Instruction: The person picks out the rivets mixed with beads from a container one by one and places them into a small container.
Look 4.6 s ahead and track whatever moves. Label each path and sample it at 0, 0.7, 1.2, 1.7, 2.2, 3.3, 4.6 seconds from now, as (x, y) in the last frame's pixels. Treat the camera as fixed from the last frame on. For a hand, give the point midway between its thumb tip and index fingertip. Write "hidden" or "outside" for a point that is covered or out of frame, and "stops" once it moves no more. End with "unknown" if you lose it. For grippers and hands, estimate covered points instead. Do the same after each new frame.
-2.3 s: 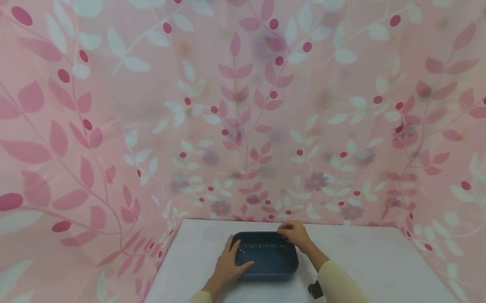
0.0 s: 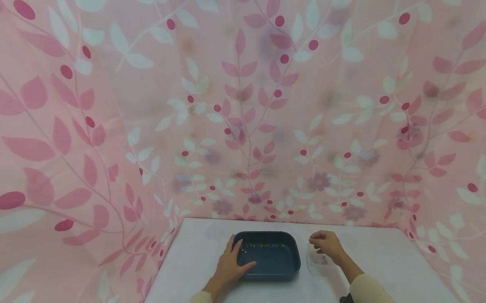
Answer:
small silver rivet: (310, 241) (315, 241) (322, 242) (322, 246) (321, 246) (320, 246) hidden
right hand: (310, 241) (315, 241) (323, 243) (322, 246) (321, 247) (320, 247) (326, 216)

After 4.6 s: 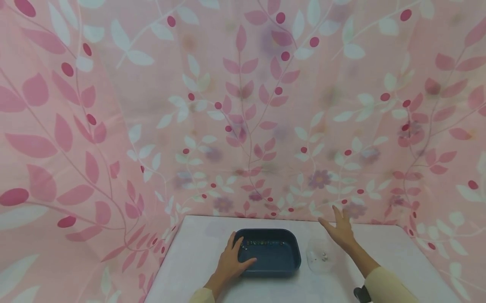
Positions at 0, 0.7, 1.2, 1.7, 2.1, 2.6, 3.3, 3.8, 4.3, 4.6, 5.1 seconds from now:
right hand: (327, 213) (309, 212) (301, 215) (296, 222) (286, 229) (278, 232) (274, 235) (273, 237) (267, 240) (261, 242) (253, 246)

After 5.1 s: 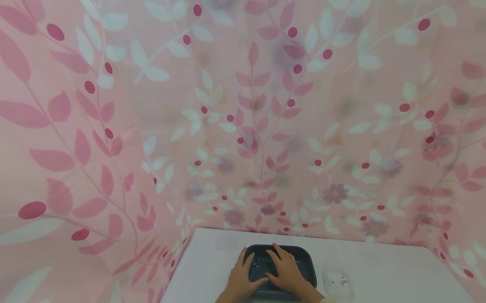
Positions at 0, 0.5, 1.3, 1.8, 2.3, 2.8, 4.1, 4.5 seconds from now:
right hand: (265, 263) (261, 264) (257, 267) stops

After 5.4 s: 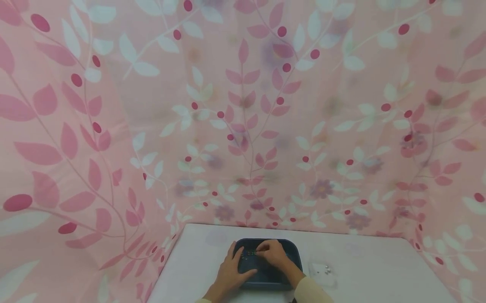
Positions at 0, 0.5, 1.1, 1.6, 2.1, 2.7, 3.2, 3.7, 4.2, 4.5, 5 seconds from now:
small silver rivet: (255, 252) (263, 249) (274, 245) (284, 241) (288, 240) (297, 241) (309, 243) (324, 252) (324, 258) (323, 259) hidden
right hand: (255, 255) (262, 251) (273, 246) (283, 241) (289, 241) (297, 240) (309, 244) (324, 253) (325, 259) (324, 260) (324, 253)

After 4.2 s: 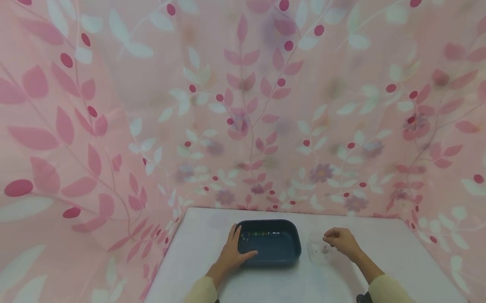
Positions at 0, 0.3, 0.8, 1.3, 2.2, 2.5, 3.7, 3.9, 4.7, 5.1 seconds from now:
right hand: (323, 240) (323, 240) (322, 233) (312, 213) (289, 215) (286, 217) (274, 223) (272, 224) (260, 231) (257, 233)

